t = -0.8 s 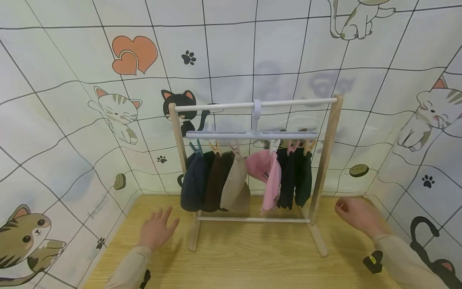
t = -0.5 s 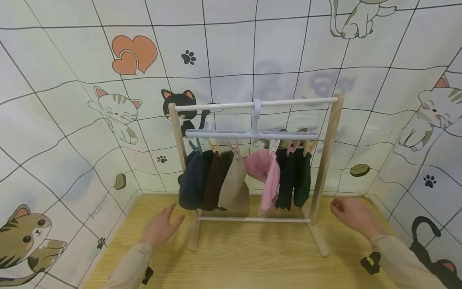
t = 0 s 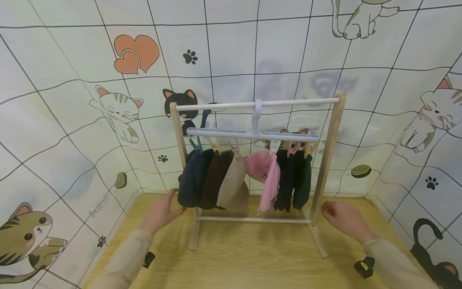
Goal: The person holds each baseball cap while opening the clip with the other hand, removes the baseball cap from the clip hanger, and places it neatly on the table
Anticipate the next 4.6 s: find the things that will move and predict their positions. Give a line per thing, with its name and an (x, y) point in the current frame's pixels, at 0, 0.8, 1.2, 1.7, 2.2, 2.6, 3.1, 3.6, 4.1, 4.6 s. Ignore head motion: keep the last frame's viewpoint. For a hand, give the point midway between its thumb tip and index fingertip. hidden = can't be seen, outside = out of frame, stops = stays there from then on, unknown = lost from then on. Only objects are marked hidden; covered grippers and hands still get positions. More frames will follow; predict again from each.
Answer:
navy baseball cap: (191, 181) (195, 180) (194, 183) (197, 190) (198, 192) (202, 195) (201, 197) (204, 203) (204, 207) (207, 212)
left hand: (184, 199) (194, 185) (199, 177) (205, 175) (204, 177) (209, 180) (209, 180) (212, 183) (213, 187) (214, 191)
right hand: (325, 212) (319, 212) (313, 213) (297, 213) (280, 202) (263, 190) (240, 179) (221, 170) (212, 163) (207, 166)

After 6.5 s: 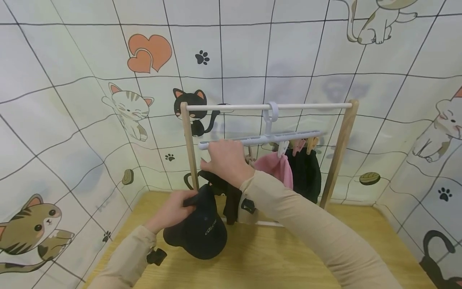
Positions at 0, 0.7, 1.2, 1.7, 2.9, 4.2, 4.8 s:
navy baseball cap: (200, 227) (192, 233) (202, 247) (198, 258) (212, 260) stops
brown baseball cap: (230, 200) (230, 200) (230, 200) (230, 200) (230, 200) (230, 200) (242, 186)
left hand: (202, 203) (192, 213) (199, 225) (187, 237) (176, 223) (216, 203) (236, 185)
right hand: (213, 161) (230, 136) (233, 136) (236, 137) (237, 142) stops

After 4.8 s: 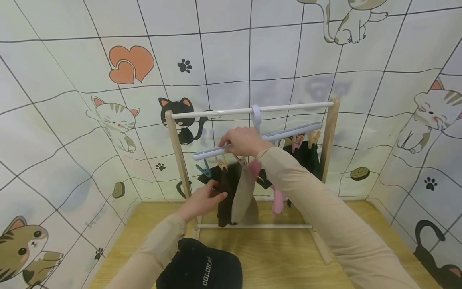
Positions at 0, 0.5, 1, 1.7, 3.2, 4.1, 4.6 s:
brown baseball cap: (227, 190) (227, 192) (227, 192) (225, 199) (223, 221) (214, 243) (213, 251)
lavender clip hanger: (260, 140) (260, 140) (259, 140) (255, 142) (251, 143) (249, 139) (255, 140)
left hand: (226, 190) (228, 186) (229, 190) (230, 196) (224, 210) (215, 222) (214, 235)
right hand: (225, 149) (225, 149) (228, 149) (224, 166) (218, 163) (232, 136) (236, 139)

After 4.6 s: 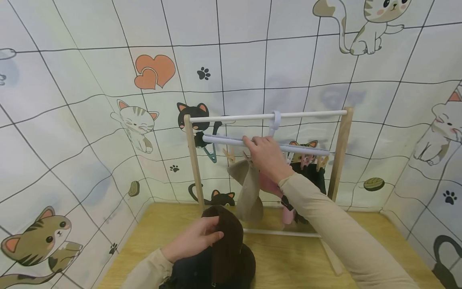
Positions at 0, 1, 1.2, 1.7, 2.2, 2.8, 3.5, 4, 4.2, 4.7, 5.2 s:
brown baseball cap: (228, 249) (227, 259) (225, 260) (223, 260) (222, 261) (232, 264) stops
beige baseball cap: (248, 190) (248, 190) (248, 190) (248, 190) (248, 190) (248, 190) (248, 190) (253, 197) stops
left hand: (227, 235) (216, 254) (212, 256) (202, 260) (193, 252) (205, 236) (240, 210) (253, 200) (257, 196) (259, 189) (255, 190)

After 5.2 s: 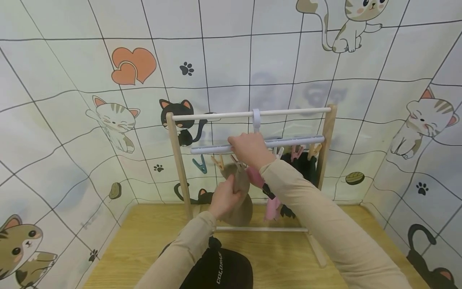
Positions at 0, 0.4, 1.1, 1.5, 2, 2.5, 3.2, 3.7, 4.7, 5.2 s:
beige baseball cap: (240, 196) (237, 193) (239, 188) (237, 189) (237, 191) (241, 199) (240, 217) (240, 242) (231, 270) (229, 272)
left hand: (242, 189) (239, 187) (239, 186) (239, 185) (240, 185) (242, 189) (240, 201) (239, 221) (218, 257) (211, 266)
right hand: (235, 148) (236, 146) (238, 143) (241, 154) (240, 158) (240, 154) stops

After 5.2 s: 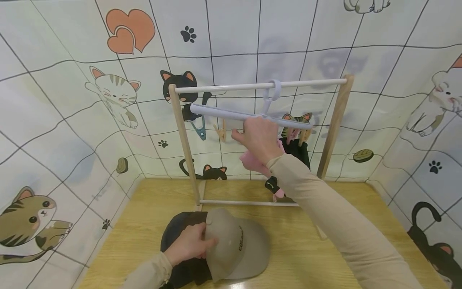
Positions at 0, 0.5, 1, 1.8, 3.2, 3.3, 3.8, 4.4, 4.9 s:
lavender clip hanger: (260, 119) (259, 114) (260, 115) (257, 118) (250, 120) (250, 120) (248, 121) stops
left hand: (217, 240) (214, 242) (209, 243) (206, 228) (227, 205) (229, 202) (242, 188) (263, 172) (270, 159)
right hand: (245, 133) (257, 132) (284, 124) (308, 135) (313, 126) (312, 126) (310, 127) stops

